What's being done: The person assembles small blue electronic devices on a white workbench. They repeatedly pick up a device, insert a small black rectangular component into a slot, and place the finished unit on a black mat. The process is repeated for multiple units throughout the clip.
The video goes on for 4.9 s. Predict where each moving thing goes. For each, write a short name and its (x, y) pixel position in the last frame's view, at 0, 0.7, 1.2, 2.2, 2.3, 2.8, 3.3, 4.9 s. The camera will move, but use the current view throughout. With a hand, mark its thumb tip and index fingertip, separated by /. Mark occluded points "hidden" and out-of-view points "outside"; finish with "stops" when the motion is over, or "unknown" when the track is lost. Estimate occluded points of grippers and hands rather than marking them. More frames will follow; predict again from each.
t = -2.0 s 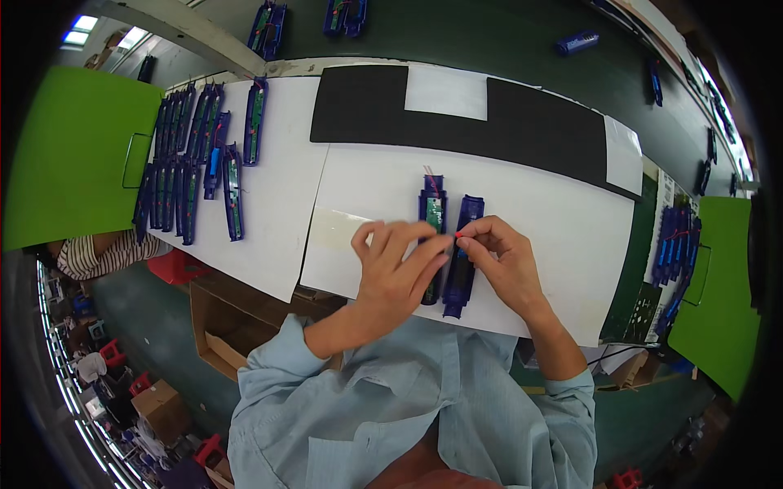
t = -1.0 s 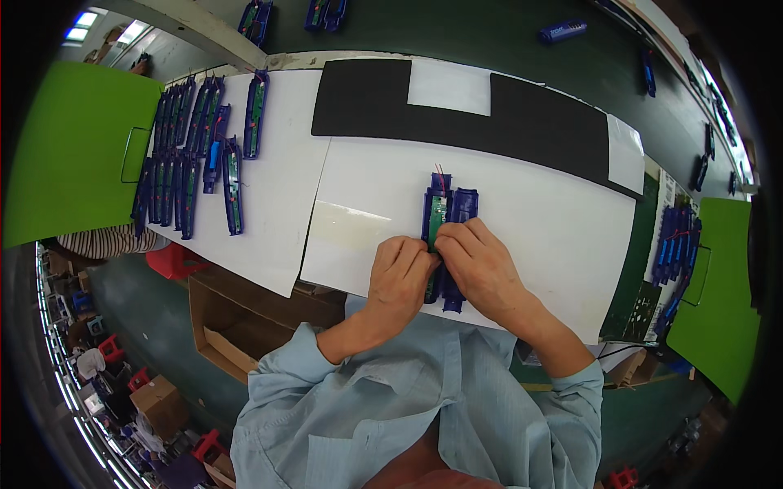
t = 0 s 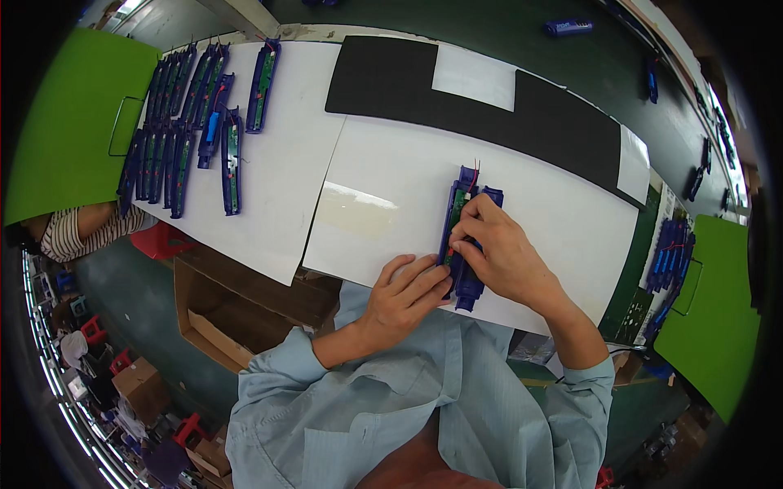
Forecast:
blue shell with green circuit board: (458, 230) (447, 230) (444, 171) outside stops
blue shell with battery: (480, 249) (476, 250) (481, 209) outside stops
blue shell with green circuit board: (569, 27) (569, 27) (569, 27) (543, 9) (542, 30) (449, 220) stops
blue shell with battery: (652, 82) (652, 82) (652, 82) (634, 63) (635, 79) (476, 241) (477, 243) (481, 234)
left hand: (443, 304)/(447, 281) (444, 304)/(447, 281) (424, 275)/(440, 253) (523, 23)/(525, 3) (518, 40)/(527, 21) (452, 243)/(456, 213) (437, 113)/(431, 86) (473, 306)/(483, 295)
right hand: (458, 245)/(462, 243) (465, 260)/(462, 245) (482, 247)/(485, 191) (628, 82)/(629, 68) (631, 98)/(630, 82) (479, 294)/(482, 264) (442, 57)/(439, 40) (488, 254)/(489, 226)

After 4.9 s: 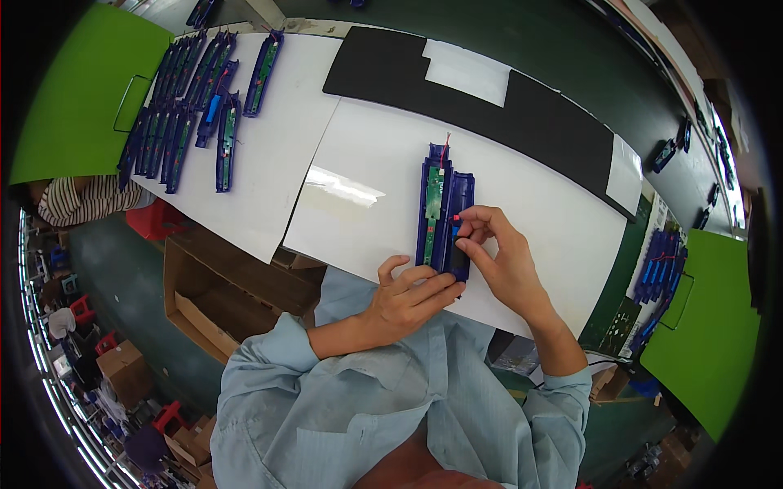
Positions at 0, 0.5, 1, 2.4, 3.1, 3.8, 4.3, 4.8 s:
blue shell with battery: (459, 226) (463, 244) (457, 247) (462, 242) (456, 250) (455, 247) (459, 246) (460, 241)
left hand: (447, 300)/(457, 287) (434, 304)/(449, 290) (431, 227)/(440, 217) (422, 242)/(426, 227) (427, 290)/(427, 259) (426, 290)/(427, 262) (423, 286)/(425, 256) (413, 275)/(422, 251)
right hand: (462, 245)/(464, 216) (455, 232)/(455, 220) (449, 234)/(451, 224) (445, 232)/(443, 223) (444, 234)/(446, 230) (443, 237)/(442, 232) (462, 238)/(467, 208) (448, 282)/(454, 236)

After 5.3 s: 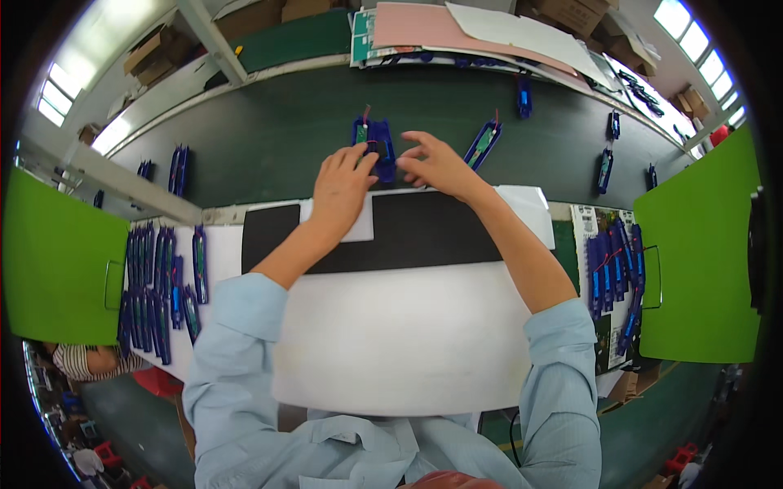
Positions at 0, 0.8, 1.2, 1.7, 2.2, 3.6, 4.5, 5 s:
blue shell with green circuit board: (361, 144) (341, 132) stops
blue shell with green circuit board: (482, 144) (415, 209) (370, 352) (375, 350) (375, 350) (380, 340) (376, 348) (376, 348)
blue shell with battery: (524, 95) (483, 156) (402, 361) (402, 361) (402, 361) (406, 349) (401, 366) (402, 363)
black foam sheet on white backing: (398, 232) (398, 232) (398, 232) (412, 238) (415, 248) (409, 243) stops
small black foam pad: hidden hidden hidden hidden (337, 239) (409, 370) (404, 379) hidden
left hand: (379, 181)/(380, 164) (416, 281)/(420, 271) (367, 389)/(371, 372) (348, 291)/(351, 274) (340, 277)/(325, 249) (414, 409)/(417, 395) (378, 365)/(381, 353) (385, 352)/(382, 346)
right hand: (411, 160)/(412, 139) (486, 197)/(490, 182) (424, 362)/(426, 338) (547, 283)/(545, 270) (344, 242)/(336, 222) (411, 365)/(407, 339) (393, 345)/(397, 337) (395, 351)/(394, 344)

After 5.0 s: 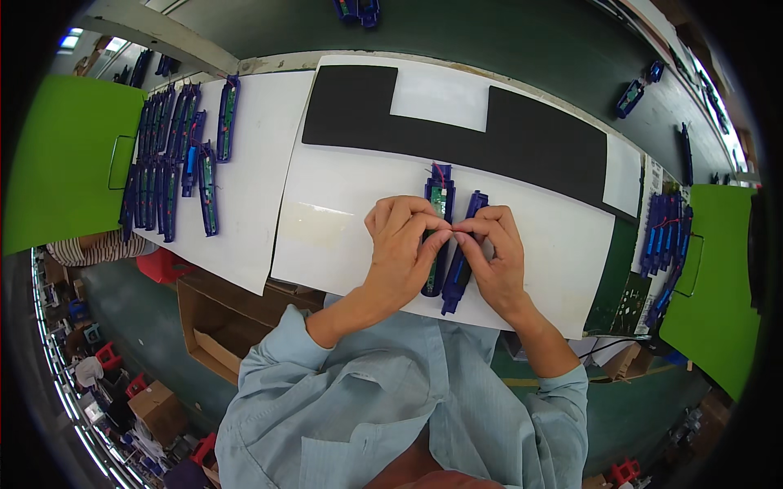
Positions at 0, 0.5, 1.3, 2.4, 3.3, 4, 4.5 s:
blue shell with green circuit board: (437, 230) (433, 230) (443, 228) (438, 231) (439, 108) (398, 5) (398, 5)
blue shell with battery: (464, 253) (459, 254) (459, 261) (460, 263) (478, 138) (419, 13) (419, 13)
blue shell with green circuit board: (629, 98) (629, 98) (629, 98) (629, 98) (629, 98) (575, 56) (471, 152)
blue shell with battery: (653, 72) (653, 72) (653, 72) (653, 72) (653, 72) (616, 39) (568, 94)
small black foam pad: hidden hidden hidden hidden (492, 138) (480, 9) (480, 9)
left hand: (446, 237)/(445, 229) (427, 256)/(428, 245) (436, 302)/(437, 279) (434, 301)/(437, 281) (435, 174)/(441, 154) (544, 94)/(557, 86) (450, 245)/(453, 233)
right hand: (457, 238)/(458, 229) (442, 246)/(442, 236) (447, 242)/(451, 240) (441, 252)/(443, 249) (480, 163)/(474, 121) (603, 53)/(616, 36) (570, 148)/(576, 125)

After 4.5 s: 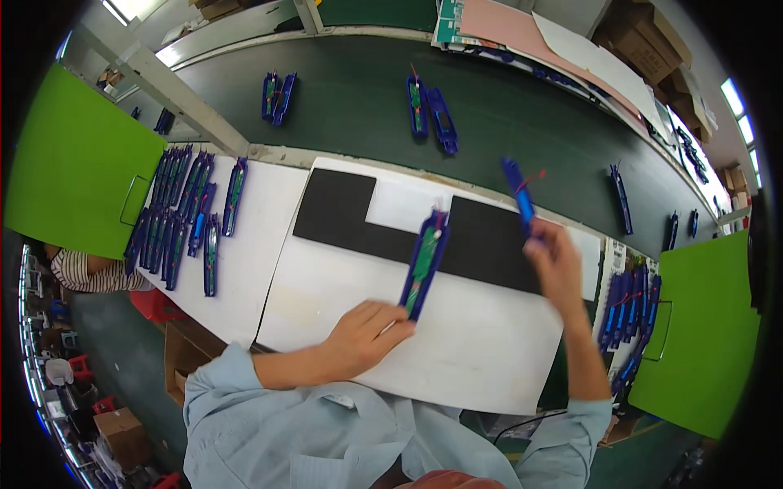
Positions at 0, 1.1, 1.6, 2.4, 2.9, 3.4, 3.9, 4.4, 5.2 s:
blue shell with green circuit board: (423, 264) (381, 325) (381, 325) (394, 323) (395, 323) (396, 323) (381, 335) stops
blue shell with battery: (522, 202) (409, 347) (409, 347) (417, 337) (419, 338) (420, 338) (417, 345) (417, 345) (407, 347)
small black foam pad: hidden (378, 179) (376, 183) (416, 360) (414, 361) (412, 362) (414, 360) (414, 360) (405, 363)
left hand: (408, 334)/(409, 325) (362, 218)/(363, 200) (361, 223)/(364, 204) (405, 396)/(411, 385) (406, 392)/(413, 386) (408, 393)/(415, 386) (357, 276)/(361, 257) (361, 244)/(359, 222) (395, 341)/(409, 335)
right hand: (526, 247)/(533, 226) (382, 192)/(387, 167) (381, 190)/(385, 173) (423, 350)/(430, 329) (419, 351)/(426, 330) (417, 351)/(426, 331) (415, 229)/(410, 216) (382, 199)/(383, 176) (404, 343)/(402, 335)

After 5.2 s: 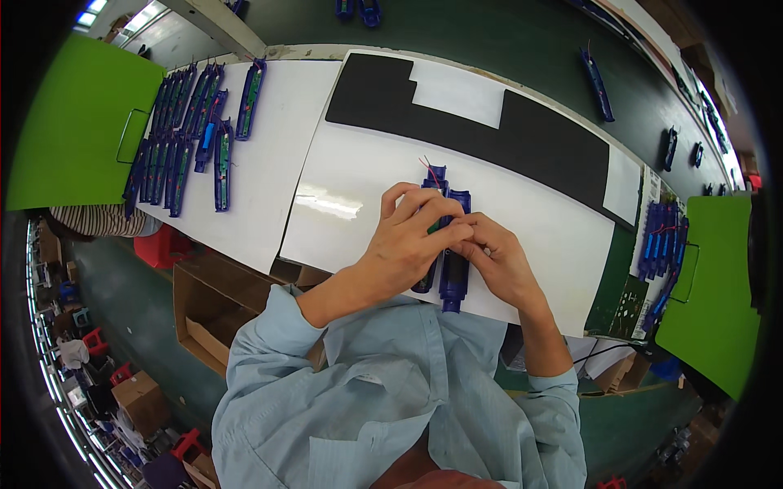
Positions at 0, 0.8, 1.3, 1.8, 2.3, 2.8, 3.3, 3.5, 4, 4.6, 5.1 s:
blue shell with green circuit board: (429, 230) (429, 230) (433, 229) (436, 227) (432, 225) (428, 224) (452, 201) (464, 60) outside stops
blue shell with battery: (455, 252) (459, 253) (455, 254) (450, 255) (446, 246) (444, 244) (482, 216) (498, 81) outside stops
blue shell with green circuit board: (597, 86) (597, 86) (597, 86) (597, 86) (597, 86) (597, 86) (597, 86) (597, 86) (538, 43) (462, 226) (441, 217)
blue shell with battery: (209, 132) (209, 132) (209, 132) (209, 132) (209, 132) (209, 132) (209, 132) (209, 132) (209, 132) (207, 134) (479, 240)
small black foam pad: (454, 270) hidden hidden hidden hidden hidden (469, 249) hidden hidden hidden hidden
left hand: (448, 240)/(465, 231) (437, 258)/(436, 243) (433, 257)/(436, 246) (440, 303)/(440, 273) (440, 304)/(442, 274) (442, 303)/(442, 274) (424, 293)/(433, 264) (438, 133)/(443, 114) (494, 221)/(499, 204) (206, 165)/(198, 161) (446, 288)/(446, 276)
right hand: (454, 246)/(450, 237) (457, 249)/(457, 239) (449, 247)/(445, 236) (449, 242)/(452, 241) (449, 241)/(450, 243) (451, 259)/(448, 249) (466, 272)/(468, 214) (471, 112)/(462, 82) (542, 65)/(547, 50) (467, 260)/(479, 218) (527, 196)/(532, 174)

